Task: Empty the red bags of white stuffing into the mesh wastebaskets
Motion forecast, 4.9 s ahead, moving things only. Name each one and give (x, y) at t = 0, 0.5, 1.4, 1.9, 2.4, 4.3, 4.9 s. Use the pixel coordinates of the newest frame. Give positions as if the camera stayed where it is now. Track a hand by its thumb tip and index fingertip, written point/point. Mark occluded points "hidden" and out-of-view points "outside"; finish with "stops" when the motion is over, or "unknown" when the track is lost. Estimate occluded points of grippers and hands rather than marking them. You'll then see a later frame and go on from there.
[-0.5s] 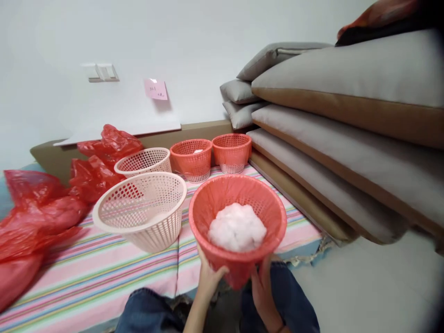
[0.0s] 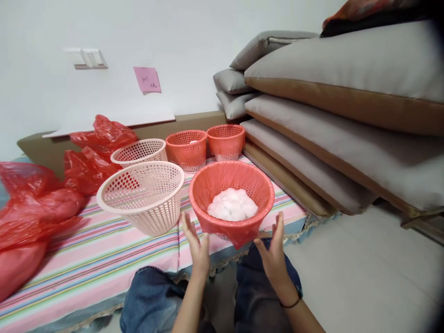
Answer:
red mesh basket with bag liner and stuffing: (232, 203) (232, 203) (226, 170) (241, 161) (245, 163) (248, 166) (248, 166)
large pink mesh basket: (143, 198) (143, 198) (143, 198) (143, 198) (143, 198) (156, 210) (149, 222)
red plastic bag of stuffing: (26, 245) (26, 245) (26, 245) (26, 245) (26, 245) outside outside
left hand: (207, 230)/(185, 215) (215, 232)/(199, 220) (194, 248)/(184, 231) unknown

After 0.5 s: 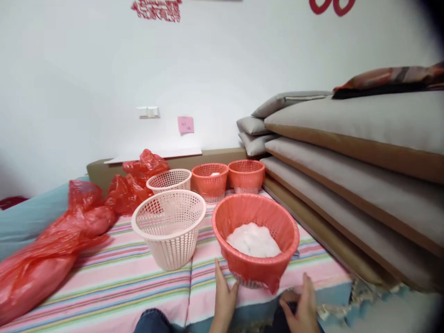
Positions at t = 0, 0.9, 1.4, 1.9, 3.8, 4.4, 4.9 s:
red mesh basket with bag liner and stuffing: (255, 240) (248, 205) (265, 197) (268, 199) (271, 202) stops
large pink mesh basket: (170, 228) (170, 228) (170, 228) (170, 228) (182, 238) (179, 251) (179, 251)
red plastic bag of stuffing: (42, 273) (42, 273) (42, 273) (42, 273) (44, 246) (69, 234) (103, 213)
left hand: (235, 278)/(217, 258) (212, 293)/(204, 268) unknown
right hand: (283, 294)/(305, 276) (254, 203)/(254, 204) (267, 200)/(265, 197) (269, 204)/(267, 199) (187, 279)/(179, 259) (116, 264)/(137, 212) (114, 214)/(136, 190)

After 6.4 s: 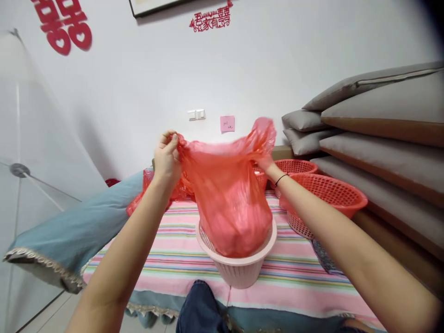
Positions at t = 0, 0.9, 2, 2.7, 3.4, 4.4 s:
red plastic bag of stuffing: (230, 199) (231, 207) (230, 213) (229, 213) (241, 258) (236, 232)
left hand: (180, 133)/(173, 136) (180, 173)/(176, 171) unknown

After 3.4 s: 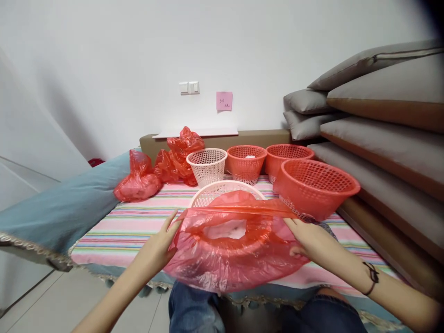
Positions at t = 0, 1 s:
red plastic bag of stuffing: (232, 242) (228, 216)
left hand: (169, 245)/(185, 214) (188, 213)/(202, 195)
right hand: (293, 241)/(279, 223) (254, 189)/(249, 189)

